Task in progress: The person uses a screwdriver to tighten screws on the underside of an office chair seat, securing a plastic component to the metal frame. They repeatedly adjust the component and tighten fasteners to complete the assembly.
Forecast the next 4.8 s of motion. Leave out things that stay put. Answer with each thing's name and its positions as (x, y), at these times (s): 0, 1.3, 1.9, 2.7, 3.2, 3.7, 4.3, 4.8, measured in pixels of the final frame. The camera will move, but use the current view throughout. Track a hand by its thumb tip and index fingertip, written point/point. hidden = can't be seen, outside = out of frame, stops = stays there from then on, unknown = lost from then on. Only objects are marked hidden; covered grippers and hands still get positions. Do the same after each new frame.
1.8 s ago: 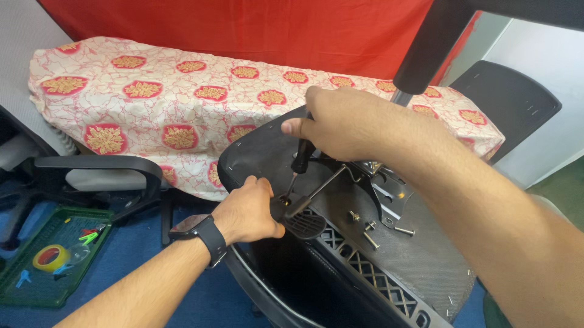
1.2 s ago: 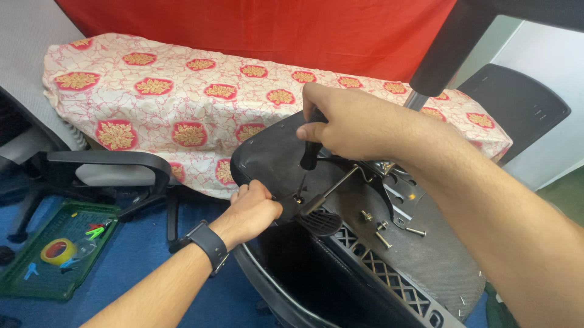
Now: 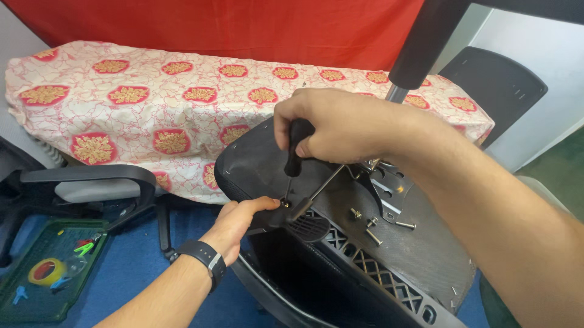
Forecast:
right hand: (289, 158)/(275, 145) (308, 168)/(277, 139) (313, 135)/(330, 135) (292, 159)/(286, 142) (310, 174)/(289, 157) (298, 141)/(322, 110) (295, 137)/(303, 127) (298, 148)/(288, 137)

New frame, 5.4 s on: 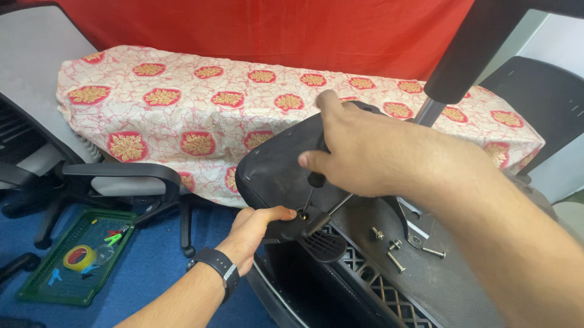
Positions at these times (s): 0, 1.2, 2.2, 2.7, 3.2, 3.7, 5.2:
right hand: (316, 158)/(338, 120) (310, 152)/(338, 121) (309, 147)/(322, 139) (310, 171)/(311, 156) (310, 173)/(303, 163) (317, 179)/(304, 164) (318, 164)/(316, 127)

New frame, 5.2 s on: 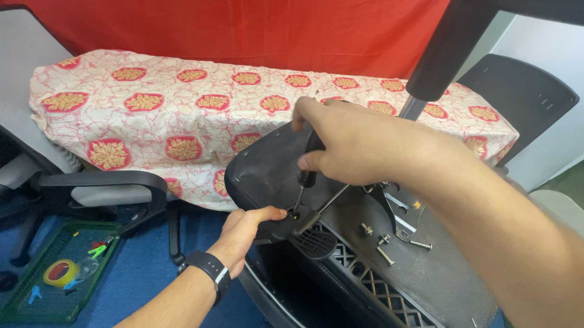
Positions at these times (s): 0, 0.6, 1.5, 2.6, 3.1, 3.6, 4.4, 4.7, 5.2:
right hand: (303, 163)/(300, 126) (298, 144)/(328, 128) (286, 144)/(320, 119) (295, 158)/(310, 140) (283, 153)/(308, 141) (302, 143)/(328, 139) (297, 152)/(326, 114) (300, 179)/(286, 158) (296, 159)/(308, 141)

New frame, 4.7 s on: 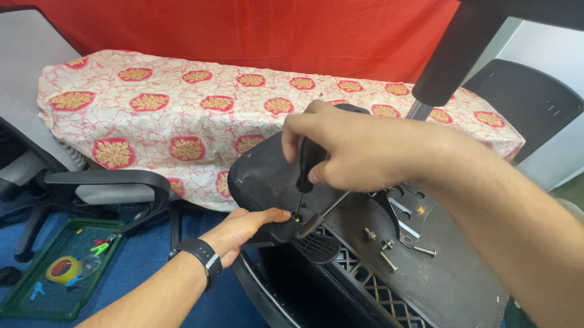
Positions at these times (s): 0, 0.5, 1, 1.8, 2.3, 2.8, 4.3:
right hand: (308, 182)/(293, 161) (303, 162)/(316, 144) (302, 159)/(331, 123) (303, 153)/(320, 139) (306, 149)/(330, 140) (284, 147)/(322, 131) (296, 149)/(332, 143)

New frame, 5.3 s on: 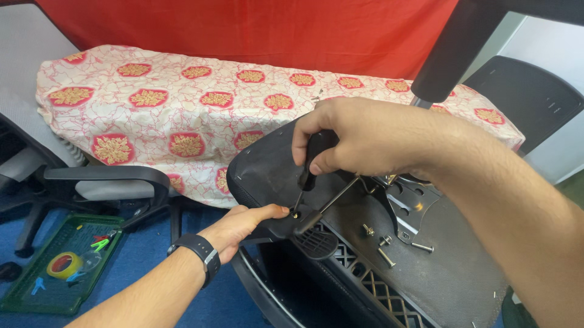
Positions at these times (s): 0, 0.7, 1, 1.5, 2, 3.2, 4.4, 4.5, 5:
right hand: (299, 180)/(287, 161) (295, 146)/(319, 140) (312, 168)/(298, 150) (312, 151)/(326, 138) (303, 139)/(331, 137) (293, 144)/(329, 118) (310, 156)/(318, 121) (307, 138)/(338, 124) (297, 150)/(321, 115)

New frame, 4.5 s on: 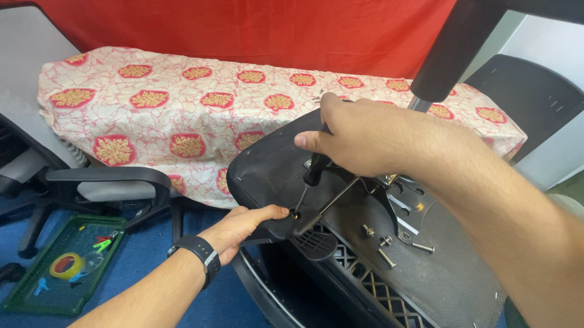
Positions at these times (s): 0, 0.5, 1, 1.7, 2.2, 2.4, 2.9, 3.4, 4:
black-handled screwdriver: (313, 173) (308, 175) (306, 178) (306, 175) (305, 178) (304, 176) (305, 180) (346, 149) (417, 220)
black plastic chair armrest: (272, 230) (271, 230) (272, 229) (271, 229) (272, 228) (271, 228) (273, 227) (274, 228) (287, 215)
left hand: (284, 212)/(290, 216) (285, 211)/(291, 218) (286, 209)/(291, 217) (284, 211)/(288, 217) (285, 209)/(291, 217) (285, 208)/(290, 219) (286, 207)/(292, 218) (289, 208)/(292, 219) (288, 225)/(281, 207)
right hand: (306, 139)/(337, 124) (296, 151)/(320, 115) (297, 166)/(294, 121) (301, 157)/(309, 142) (306, 167)/(298, 148) (308, 175)/(275, 138) (298, 172)/(300, 127) (374, 146)/(381, 143) (453, 213)/(452, 212)

